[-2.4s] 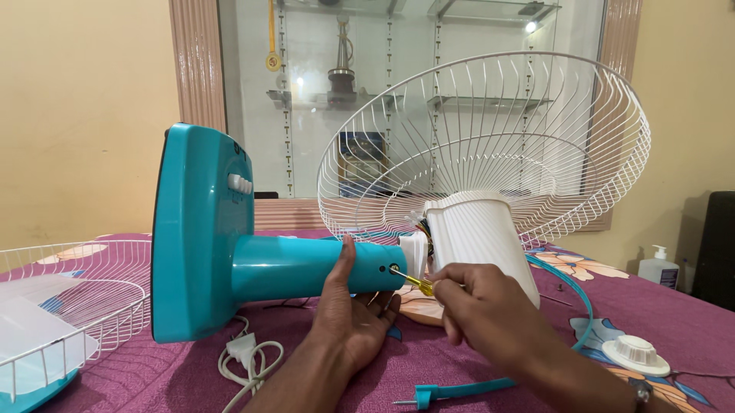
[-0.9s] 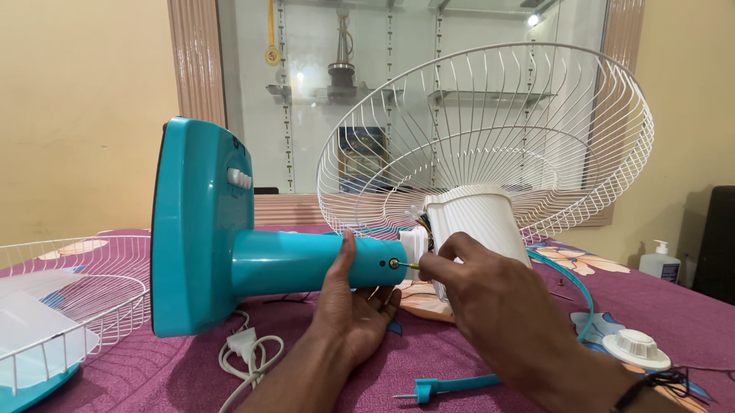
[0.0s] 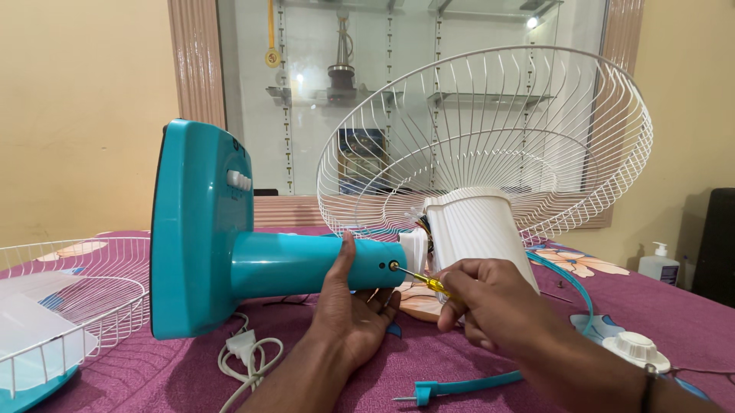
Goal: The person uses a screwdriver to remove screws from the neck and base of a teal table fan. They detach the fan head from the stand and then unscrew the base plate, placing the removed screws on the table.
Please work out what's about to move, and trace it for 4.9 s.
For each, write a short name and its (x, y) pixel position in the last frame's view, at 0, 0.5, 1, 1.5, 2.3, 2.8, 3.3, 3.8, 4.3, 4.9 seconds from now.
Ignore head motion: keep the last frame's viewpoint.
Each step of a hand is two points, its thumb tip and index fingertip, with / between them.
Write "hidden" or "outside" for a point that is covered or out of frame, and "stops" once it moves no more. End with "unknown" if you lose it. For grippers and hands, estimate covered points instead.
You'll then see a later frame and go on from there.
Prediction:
yellow-handled screwdriver: (435, 286) (431, 281) (421, 270) (444, 259) (432, 320) (437, 345) (429, 356) (444, 351) stops
right hand: (441, 269)/(433, 289) (432, 264)/(432, 278) (445, 291)/(425, 265) (441, 269)/(441, 246) (437, 325)/(431, 312) (451, 345)/(437, 339) (440, 349)/(432, 328) (417, 279)/(417, 267) (410, 276)/(393, 249) (405, 279)/(395, 261)

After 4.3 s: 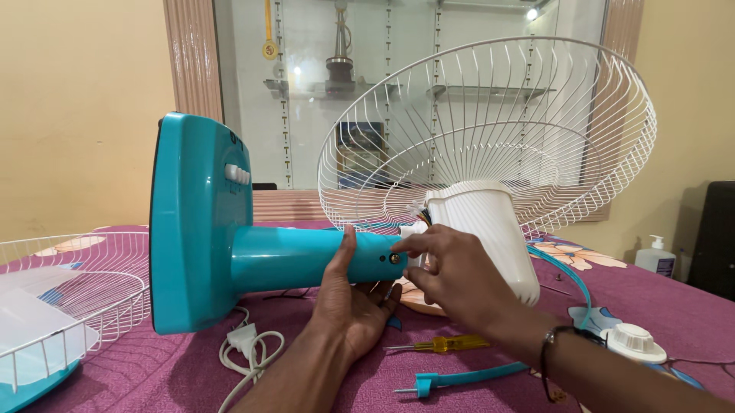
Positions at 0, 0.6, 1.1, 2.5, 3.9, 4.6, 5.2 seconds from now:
long brass screw: (394, 258) (395, 259) (398, 257) (399, 257) (402, 257) (435, 259) (457, 267)
left hand: (346, 231)/(375, 249) (346, 231)/(374, 250) (345, 230)/(377, 250) (348, 230)/(377, 250) (354, 234)/(375, 253) (356, 230)/(366, 256) (404, 266)/(414, 275)
right hand: (410, 271)/(393, 244) (405, 274)/(395, 256) (404, 267)/(406, 256) (404, 263)/(408, 255) (401, 266)/(415, 261) (441, 270)/(449, 271) (462, 287)/(468, 283)

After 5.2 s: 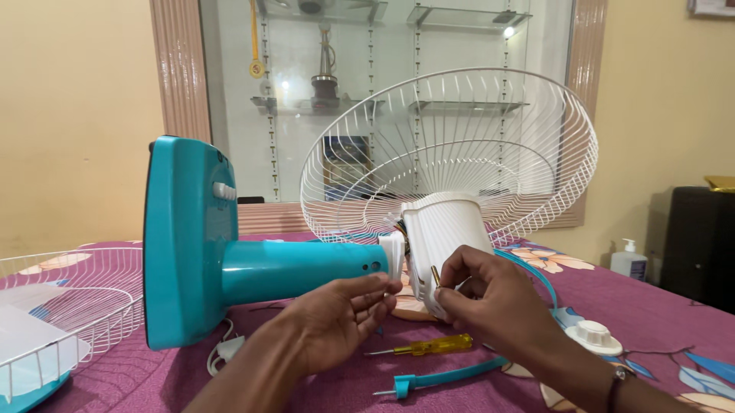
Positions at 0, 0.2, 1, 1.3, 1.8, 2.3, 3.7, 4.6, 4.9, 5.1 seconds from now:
long brass screw: (436, 276) (442, 277) hidden hidden (422, 249) (431, 252) (591, 291) (576, 331) (546, 338) (543, 343)
left hand: (386, 277)/(396, 285) (382, 276)/(380, 262) (369, 244)/(377, 250) (366, 242)/(377, 248) (395, 268)/(398, 241) (421, 261)/(421, 259) (544, 315)/(532, 310) (540, 336)/(529, 324) (478, 297)/(470, 304) (479, 306)/(477, 311)
right hand: (440, 295)/(446, 291) (442, 293)/(447, 289) (417, 275)/(403, 273) (407, 273)/(399, 280) (431, 251)/(427, 255) (426, 259)/(425, 262) (618, 294)/(607, 303) (588, 336)/(594, 342) (562, 346)/(569, 336) (560, 347)/(568, 334)

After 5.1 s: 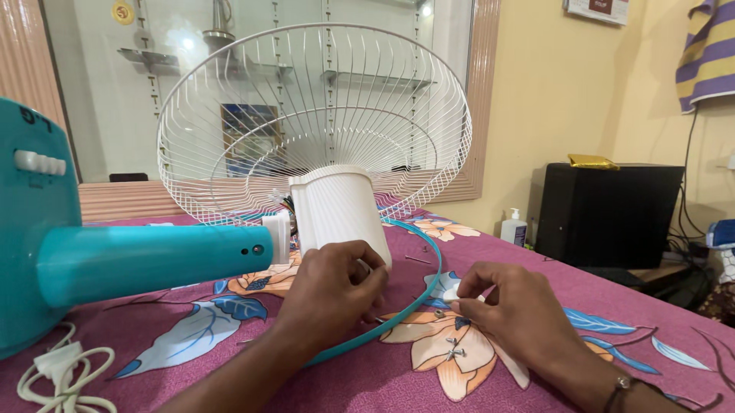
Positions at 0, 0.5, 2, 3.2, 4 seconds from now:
teal fan stand with base: (96, 234) (96, 234) (96, 234) (118, 237) (101, 233)
white fan head with wire guard: (327, 170) (327, 170) (327, 170) (357, 170) (368, 168)
left hand: (383, 272)/(382, 278) (384, 275)/(384, 280) (255, 255)/(253, 264) (221, 241)/(235, 260) (211, 233)/(213, 252)
right hand: (455, 304)/(463, 293) (451, 316)/(461, 307) (326, 248)/(328, 248) (307, 262)/(316, 253) (315, 260)/(324, 241)

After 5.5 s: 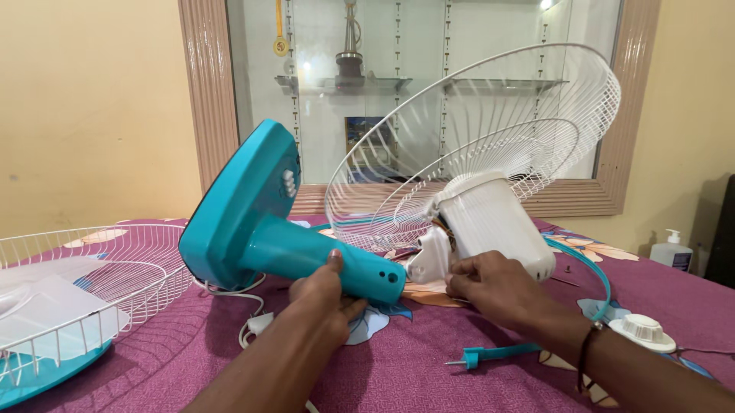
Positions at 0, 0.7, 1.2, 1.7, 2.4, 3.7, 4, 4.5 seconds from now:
teal fan stand with base: (271, 235) (291, 227) (290, 228) (289, 228) (285, 227) (275, 226) (282, 232) (286, 237)
white fan head with wire guard: (473, 180) (469, 174) (467, 175) (468, 176) (466, 174) (461, 171) stops
left hand: (337, 252)/(340, 269) (344, 270)/(301, 269) (353, 263)/(295, 269) (362, 250)/(360, 261) (357, 247)/(338, 264) (357, 243)/(348, 259) (374, 248)/(358, 263) (381, 252)/(357, 265)
right hand: (448, 282)/(454, 289) (506, 222)/(514, 233) (489, 244)/(517, 217) (483, 247)/(499, 234) (475, 248)/(495, 236) (489, 244)/(524, 213) (472, 249)/(501, 205) (484, 248)/(525, 236)

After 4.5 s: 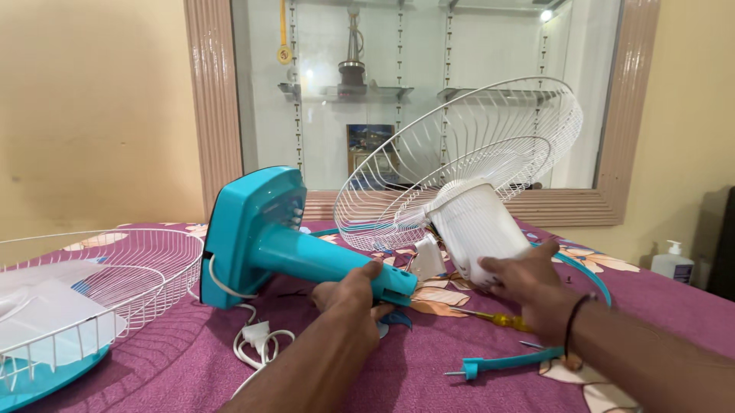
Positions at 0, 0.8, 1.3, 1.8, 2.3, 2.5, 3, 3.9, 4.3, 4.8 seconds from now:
teal fan stand with base: (285, 248) (280, 250) (276, 249) (297, 254) (304, 259) (301, 258) (310, 258) (304, 257) (305, 256) (344, 255)
left hand: (379, 264)/(355, 278) (377, 266)/(353, 276) (377, 263)/(352, 276) (401, 261)/(377, 276) (353, 258)/(367, 277) (348, 243)/(355, 276) (359, 252)/(352, 273) (360, 250)/(343, 266) (362, 247)/(351, 265) (456, 280)/(461, 290)
right hand: (481, 263)/(521, 252) (479, 257)/(489, 254) (462, 270)/(478, 244) (422, 281)/(423, 263) (458, 252)/(460, 251) (481, 169)/(486, 187) (496, 242)/(505, 244) (475, 266)/(474, 264) (424, 221)/(423, 235) (342, 224)/(374, 203)

